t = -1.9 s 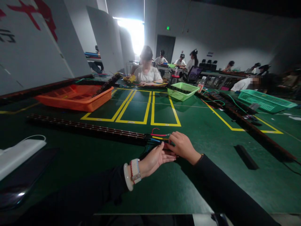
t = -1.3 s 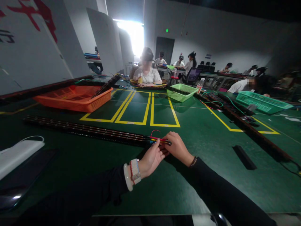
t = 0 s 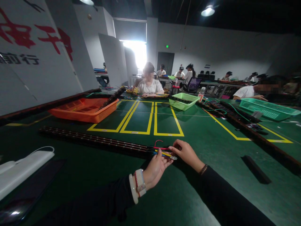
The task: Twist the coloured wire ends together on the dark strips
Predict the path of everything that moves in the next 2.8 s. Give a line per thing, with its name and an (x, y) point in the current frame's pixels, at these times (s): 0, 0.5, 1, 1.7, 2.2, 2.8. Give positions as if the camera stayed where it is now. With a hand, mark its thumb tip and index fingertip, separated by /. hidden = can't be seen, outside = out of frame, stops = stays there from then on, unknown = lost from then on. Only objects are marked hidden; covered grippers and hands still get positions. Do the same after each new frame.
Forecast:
left hand: (161, 148)/(169, 150) (161, 147)/(169, 150) (161, 148)/(169, 152) (161, 148)/(170, 151) (179, 167)/(183, 179) (169, 181)/(168, 194)
right hand: (170, 147)/(174, 149) (171, 157)/(176, 160) (172, 150)/(180, 152) (172, 158)/(178, 159) (173, 155)/(180, 159) (144, 155)/(150, 147)

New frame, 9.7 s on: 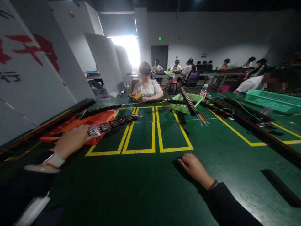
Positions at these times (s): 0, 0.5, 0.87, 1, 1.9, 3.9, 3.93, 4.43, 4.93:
shorter dark strip with coloured wires: (111, 125) (143, 166) (141, 166) (136, 166) (138, 175) (132, 179) stops
left hand: (99, 134)/(91, 132) (112, 174)/(116, 163) (134, 177)/(139, 163) (159, 193)/(162, 185) (183, 175)/(193, 178) (179, 174)/(189, 180) (178, 174)/(189, 180) (178, 174)/(188, 180) (178, 173)/(188, 177)
right hand: (179, 161)/(183, 167) (179, 164)/(177, 154) (179, 163)/(182, 163) (178, 164)/(182, 164) (183, 171)/(178, 173) unknown

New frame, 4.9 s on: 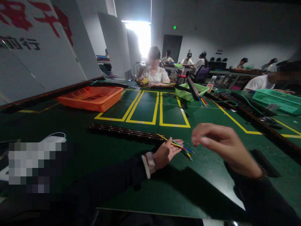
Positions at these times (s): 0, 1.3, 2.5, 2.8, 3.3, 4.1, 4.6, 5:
right hand: (193, 139)/(189, 140) (176, 145)/(176, 145) (180, 135)/(178, 136) (177, 139)/(177, 140) (180, 149)/(183, 146) (182, 135)/(180, 134) (180, 141)/(179, 144) (184, 141)/(181, 138)

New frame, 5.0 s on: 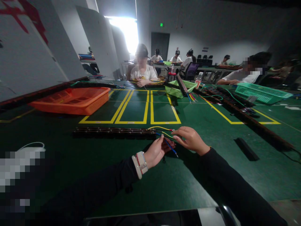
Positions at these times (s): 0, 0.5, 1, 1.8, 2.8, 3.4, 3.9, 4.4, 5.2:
left hand: (164, 135)/(168, 139) (161, 133)/(165, 136) (173, 140)/(178, 151) (176, 144)/(179, 154) (162, 133)/(168, 137) (163, 135)/(170, 134) (163, 134)/(171, 135) (163, 135)/(167, 136) (163, 135)/(164, 138)
right hand: (174, 138)/(171, 135) (170, 146)/(162, 140) (174, 142)/(172, 148) (167, 134)/(164, 133) (167, 139)/(161, 135) (166, 137)/(167, 140) (166, 139)/(165, 141) (166, 143)/(162, 138) (167, 143)/(165, 143)

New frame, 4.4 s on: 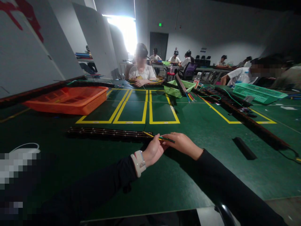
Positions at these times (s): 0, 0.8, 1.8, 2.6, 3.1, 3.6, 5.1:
left hand: (162, 135)/(166, 136) (162, 135)/(163, 138) (161, 133)/(167, 139) (161, 133)/(168, 135) (162, 133)/(169, 137) (164, 135)/(168, 139) (170, 139)/(175, 149)
right hand: (165, 143)/(161, 138) (166, 143)/(164, 143) (166, 135)/(164, 136) (170, 145)/(171, 144) (172, 133)/(171, 134) (170, 135)/(171, 137) (171, 139)/(169, 142)

